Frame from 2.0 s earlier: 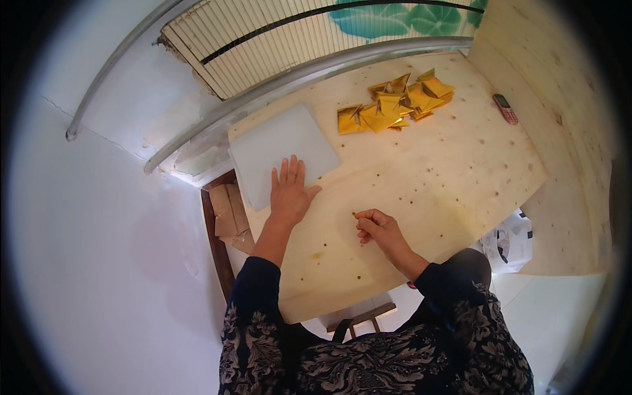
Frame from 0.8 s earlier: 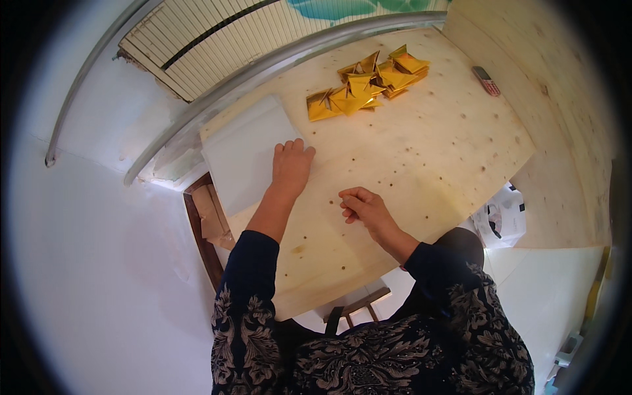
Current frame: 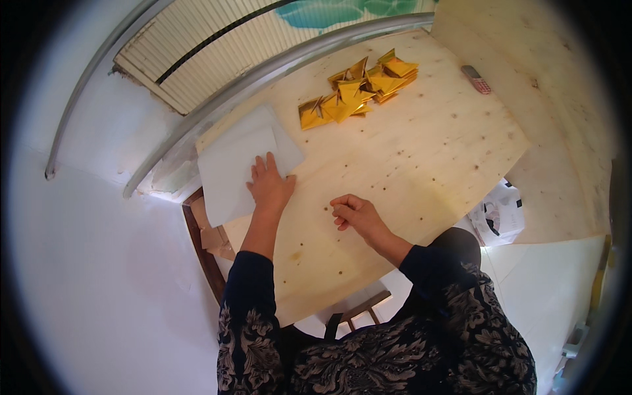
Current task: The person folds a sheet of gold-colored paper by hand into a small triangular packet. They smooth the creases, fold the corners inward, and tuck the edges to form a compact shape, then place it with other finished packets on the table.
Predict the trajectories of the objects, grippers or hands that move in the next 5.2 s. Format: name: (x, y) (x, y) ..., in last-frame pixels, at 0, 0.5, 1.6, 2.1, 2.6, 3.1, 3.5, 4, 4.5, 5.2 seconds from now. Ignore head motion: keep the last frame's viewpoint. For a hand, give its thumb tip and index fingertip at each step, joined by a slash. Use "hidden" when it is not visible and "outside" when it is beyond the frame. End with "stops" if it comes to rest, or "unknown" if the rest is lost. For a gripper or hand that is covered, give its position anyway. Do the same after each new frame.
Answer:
white paper sheet: (237, 173) (253, 173) (342, 127) stops
bunch of folded gold paper packets: (334, 106) (334, 106) (397, 164) (396, 176) (400, 170) (407, 167) (412, 164) (406, 165) stops
left hand: (289, 179)/(268, 155) (283, 209)/(272, 203) (386, 192)/(390, 172) (313, 127)/(301, 107) (392, 177)/(396, 153) (345, 106)/(322, 88) (346, 98)/(338, 94) (330, 126)/(320, 100) (322, 129)/(316, 121) (324, 94)/(319, 76)
right hand: (335, 206)/(332, 206) (362, 164)/(354, 163) (389, 141)/(381, 147) (390, 148)/(381, 154) (395, 145)/(382, 151) (403, 137)/(391, 139) (410, 130)/(397, 138) (406, 137)/(395, 137) (401, 135)/(391, 144) (401, 142)/(391, 143)

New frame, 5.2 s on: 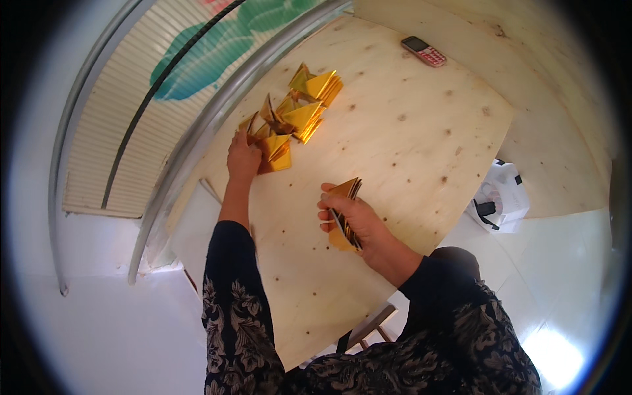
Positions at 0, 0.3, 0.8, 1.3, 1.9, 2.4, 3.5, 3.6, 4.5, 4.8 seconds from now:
bunch of folded gold paper packets: (344, 214) (343, 218) (344, 214) (349, 204) (358, 200) (350, 208) (349, 206) (348, 208) (341, 210) (350, 207)
left hand: (253, 143)/(241, 126) (235, 138)/(236, 134) (317, 230)/(322, 208) (274, 101)/(266, 95) (291, 83)/(283, 86) (282, 149)/(266, 132) (285, 175)/(271, 159) (283, 151)/(265, 135) (317, 224)/(313, 200) (284, 199)/(281, 191)
right hand: (326, 196)/(324, 190) (323, 195)/(323, 194) (325, 190)/(325, 184) (329, 183)/(329, 175) (339, 175)/(336, 181) (331, 185)/(330, 178) (331, 188)/(336, 188) (329, 190)/(333, 189) (326, 189)/(328, 192) (332, 190)/(338, 188)

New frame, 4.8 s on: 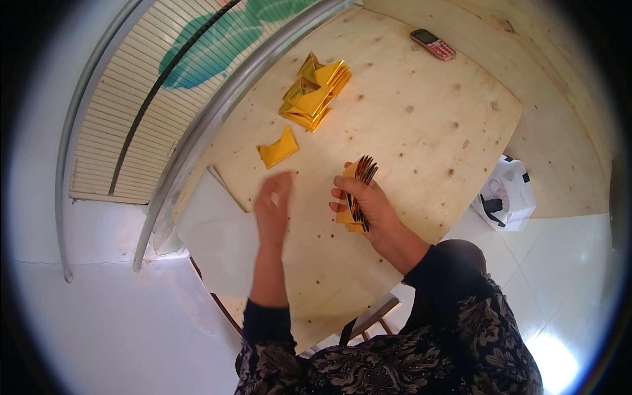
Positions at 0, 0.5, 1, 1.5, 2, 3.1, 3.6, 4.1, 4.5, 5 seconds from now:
bunch of folded gold paper packets: (355, 196) (353, 198) (352, 198) (347, 196) (332, 206) (307, 224) (303, 225) (300, 192) (284, 140) (291, 129)
left hand: (291, 187)/(288, 178) (282, 149)/(258, 150) (269, 150)/(258, 148) (338, 209)/(334, 201) (313, 220)/(278, 187) (287, 211)/(292, 211) (281, 218)/(289, 208) (284, 192)/(283, 182) (272, 139)/(272, 138) (279, 130)/(272, 130)
right hand: (338, 178)/(344, 177) (333, 181)/(339, 173) (331, 181)/(337, 174) (335, 174)/(331, 184) (316, 214)/(322, 158) (320, 237)/(314, 202) (320, 227)/(315, 214) (313, 208)/(320, 184) (321, 199)/(329, 179) (320, 200)/(326, 184)

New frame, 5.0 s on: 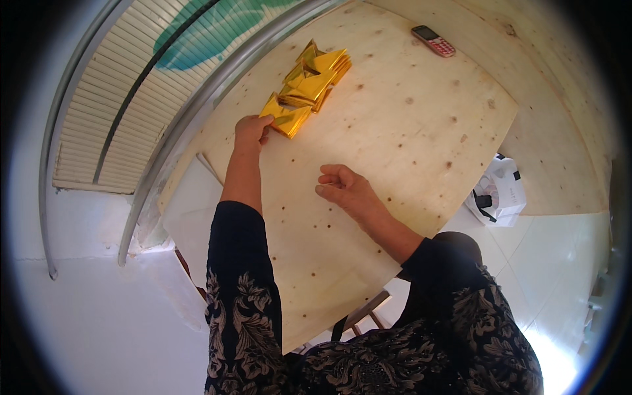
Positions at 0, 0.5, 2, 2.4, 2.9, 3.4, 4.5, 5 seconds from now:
white paper sheet: (192, 237) (192, 237) (192, 237) (218, 249) (230, 238) (235, 244) (243, 247) (236, 248)
left hand: (273, 117)/(264, 117) (266, 113)/(259, 119) outside (264, 297)/(251, 287) (282, 281)/(254, 268) (274, 291)/(251, 282) (280, 294)/(252, 280) (281, 298)/(257, 281)
right hand: (317, 189)/(322, 173) (315, 189)/(318, 173) (344, 327)/(342, 316) (338, 331)/(336, 321) (338, 330)/(335, 320) (339, 319)/(339, 310) (308, 234)/(305, 231) (248, 242)/(264, 221)

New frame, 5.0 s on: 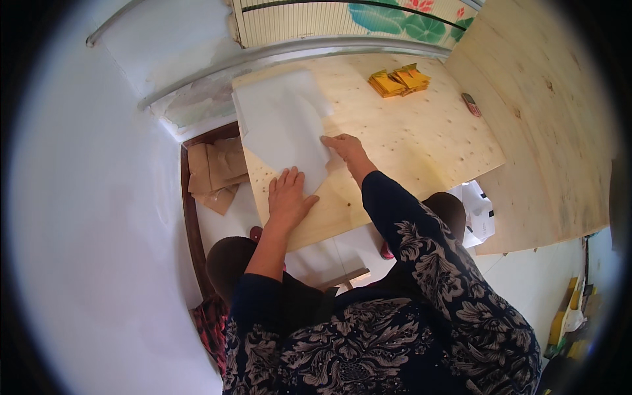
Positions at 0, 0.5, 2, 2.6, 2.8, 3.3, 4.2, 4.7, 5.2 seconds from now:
white paper sheet: (288, 146) (306, 145) (312, 195) (319, 193) (316, 196) (313, 195) (315, 191) (320, 190) (322, 185)
left hand: (314, 198)/(300, 174) (279, 170)/(258, 156) (304, 182)/(284, 161) (287, 180)/(265, 162) (287, 180)/(264, 163) (284, 188)/(258, 173) (320, 238)/(313, 204) (311, 244)/(314, 204) (341, 237)/(343, 208)
right hand: (320, 137)/(330, 137) (338, 139)/(338, 131) (312, 173)/(319, 152) (289, 185)/(291, 162) (330, 176)/(335, 154) (343, 173)/(348, 152) (360, 229)/(353, 201) (367, 225)/(367, 216) (352, 193)/(348, 185)

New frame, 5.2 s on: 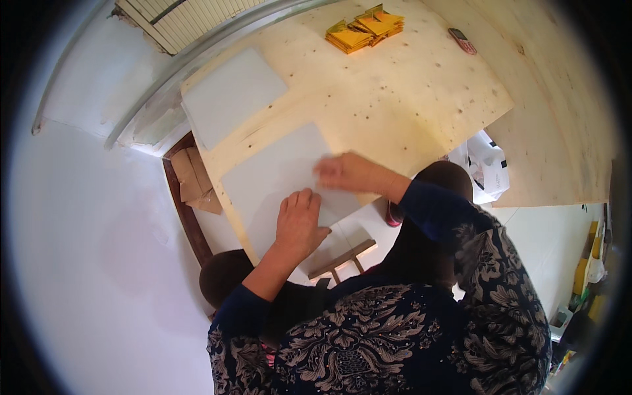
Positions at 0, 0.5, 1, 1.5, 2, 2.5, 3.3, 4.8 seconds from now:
white paper sheet: (286, 186) (289, 189) (289, 190) (292, 173) (289, 158) (286, 141) (298, 148) (311, 222)
left hand: (324, 231)/(320, 200) (337, 234)/(326, 192) (339, 230)/(327, 190) (336, 221)/(318, 172) (291, 193)/(304, 158) (257, 174)/(236, 143) (242, 178)/(225, 164) (246, 249)/(259, 238)
right hand: (326, 182)/(321, 172) (330, 139)/(329, 141) (316, 164)/(328, 162) (328, 141)/(324, 142) (331, 136)/(326, 133) (333, 132)/(325, 135) (339, 119)/(338, 114) (371, 214)/(354, 212)

